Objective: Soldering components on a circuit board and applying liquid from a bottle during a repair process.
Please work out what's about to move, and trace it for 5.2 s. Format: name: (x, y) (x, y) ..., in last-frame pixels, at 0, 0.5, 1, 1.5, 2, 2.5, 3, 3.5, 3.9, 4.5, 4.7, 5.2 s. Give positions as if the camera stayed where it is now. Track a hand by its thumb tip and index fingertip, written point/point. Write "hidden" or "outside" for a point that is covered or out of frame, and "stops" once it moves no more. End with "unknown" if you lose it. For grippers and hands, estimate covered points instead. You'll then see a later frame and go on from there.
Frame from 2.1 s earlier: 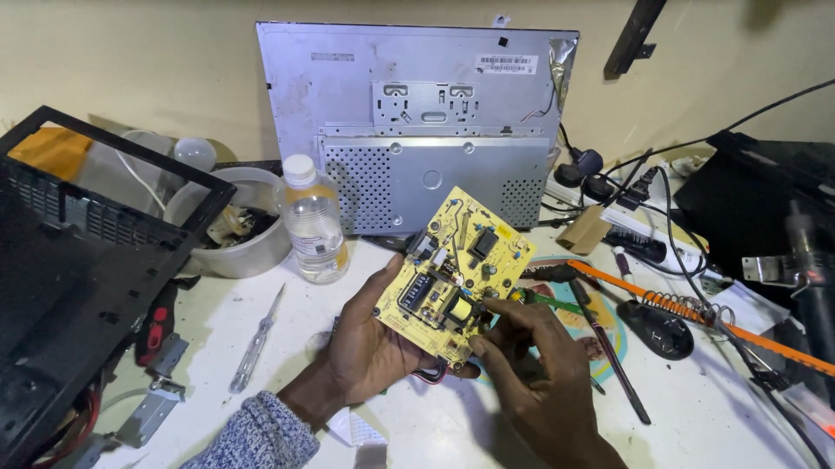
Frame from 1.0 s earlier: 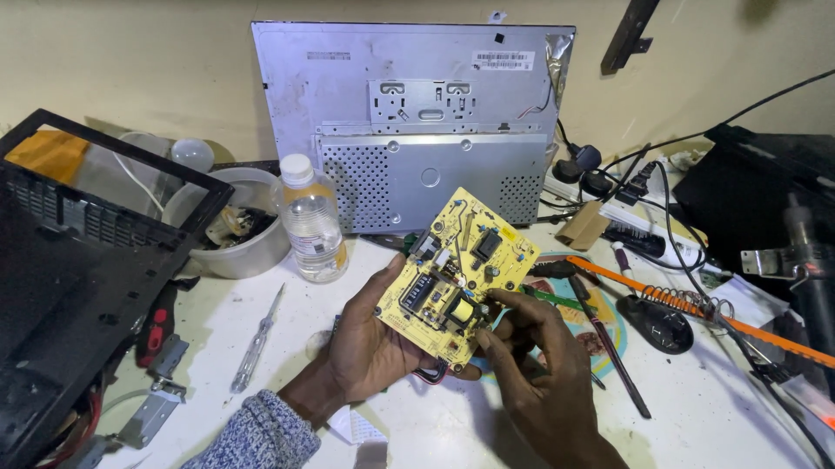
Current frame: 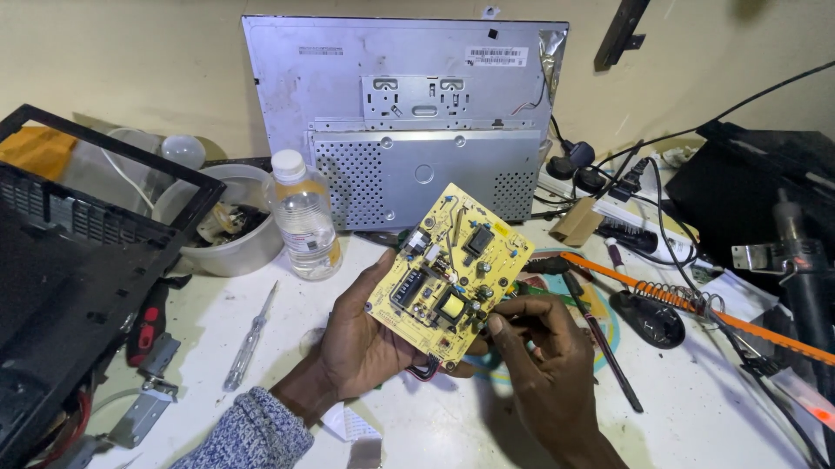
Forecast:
yellow circuit board with green underside: (450, 275) (451, 274) (452, 275) (453, 275) (453, 277) (453, 276) (456, 276) (460, 280) (463, 281) (507, 312) stops
left hand: (387, 256)/(455, 262) (388, 256)/(453, 262) (389, 257)/(455, 264) (392, 257)/(457, 263) (395, 258)/(458, 262) (394, 256)/(458, 262) (396, 258)/(462, 261) (402, 262)/(464, 266) (404, 264)/(466, 265) (503, 391)/(475, 288) (505, 390)/(471, 290) (507, 382)/(476, 297)
right hand: (496, 320)/(499, 313) (496, 320)/(494, 309) (496, 322)/(488, 309) (490, 330)/(486, 295) (486, 334)/(478, 298) (489, 331)/(479, 294) (487, 333)/(486, 283) (484, 336)/(487, 280) (483, 338)/(490, 281) (529, 354)/(532, 359) (554, 321)/(530, 291) (595, 287)/(543, 262)

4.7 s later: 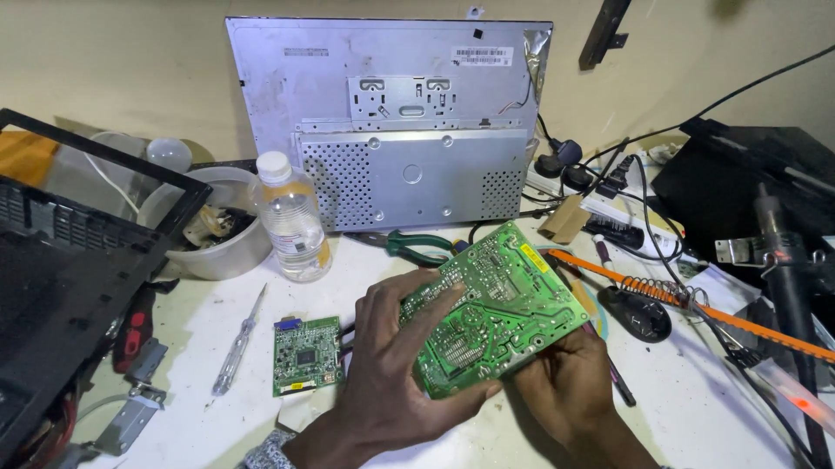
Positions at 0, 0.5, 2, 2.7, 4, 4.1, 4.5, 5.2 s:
yellow circuit board with green underside: (496, 310) (490, 311) (487, 313) (433, 255) (440, 269) (440, 269) (442, 269) (433, 260)
black and pink toothbrush: (588, 335) (588, 335) (588, 335) (588, 335) (588, 335) (588, 335) (588, 335) (587, 297)
left hand: (494, 385)/(459, 286) (496, 376)/(464, 293) (499, 374)/(433, 286) (382, 268)/(424, 254) (365, 259)/(420, 252) (365, 258)/(422, 254) (366, 257)/(440, 259) (361, 255)/(427, 247)
right hand: (543, 316)/(519, 286) (581, 281)/(531, 258) (552, 288)/(520, 267) (519, 324)/(492, 276) (443, 364)/(446, 299) (443, 365)/(446, 301) (537, 316)/(532, 305) (587, 311)/(586, 316)

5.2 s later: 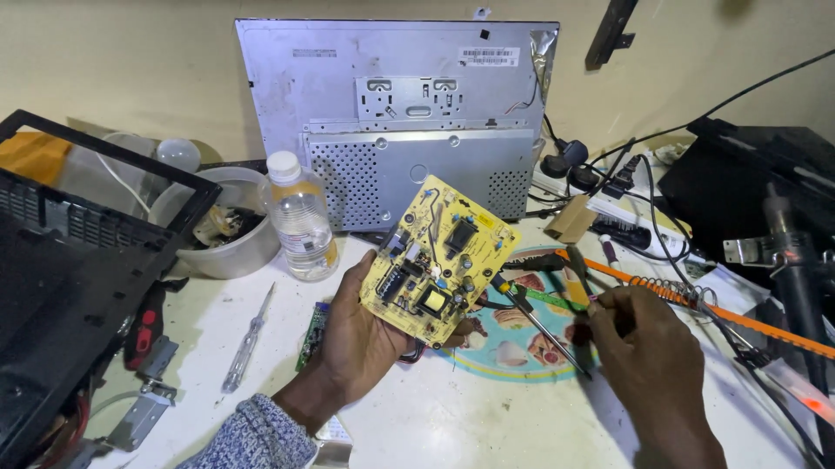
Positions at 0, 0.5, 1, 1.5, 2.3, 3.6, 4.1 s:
yellow circuit board with green underside: (440, 262) (445, 266) (446, 265) (445, 265) (433, 261) (426, 259) (420, 257)
black and pink toothbrush: (594, 300) (481, 327) (487, 318) (475, 307) (518, 306) (479, 371) (461, 375)
left hand: (369, 257)/(433, 249) (378, 266)/(423, 256) (378, 266)/(421, 252) (383, 270)/(419, 254) (363, 256)/(411, 250) (358, 254)/(403, 243) (354, 255)/(401, 243)
right hand: (594, 314)/(593, 318) (488, 332)/(474, 315) (495, 328)/(485, 308) (480, 332)/(473, 301) (515, 311)/(513, 298) (465, 365)/(447, 311) (443, 373)/(432, 305)

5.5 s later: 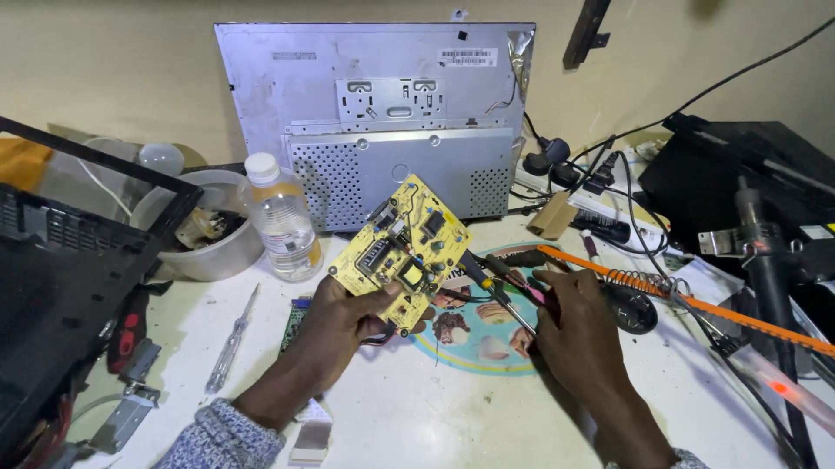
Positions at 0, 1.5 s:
yellow circuit board with green underside: (401, 255) (455, 407)
left hand: (397, 291)/(353, 301) (361, 354)/(426, 350)
right hand: (542, 309)/(538, 267) (492, 361)/(471, 337)

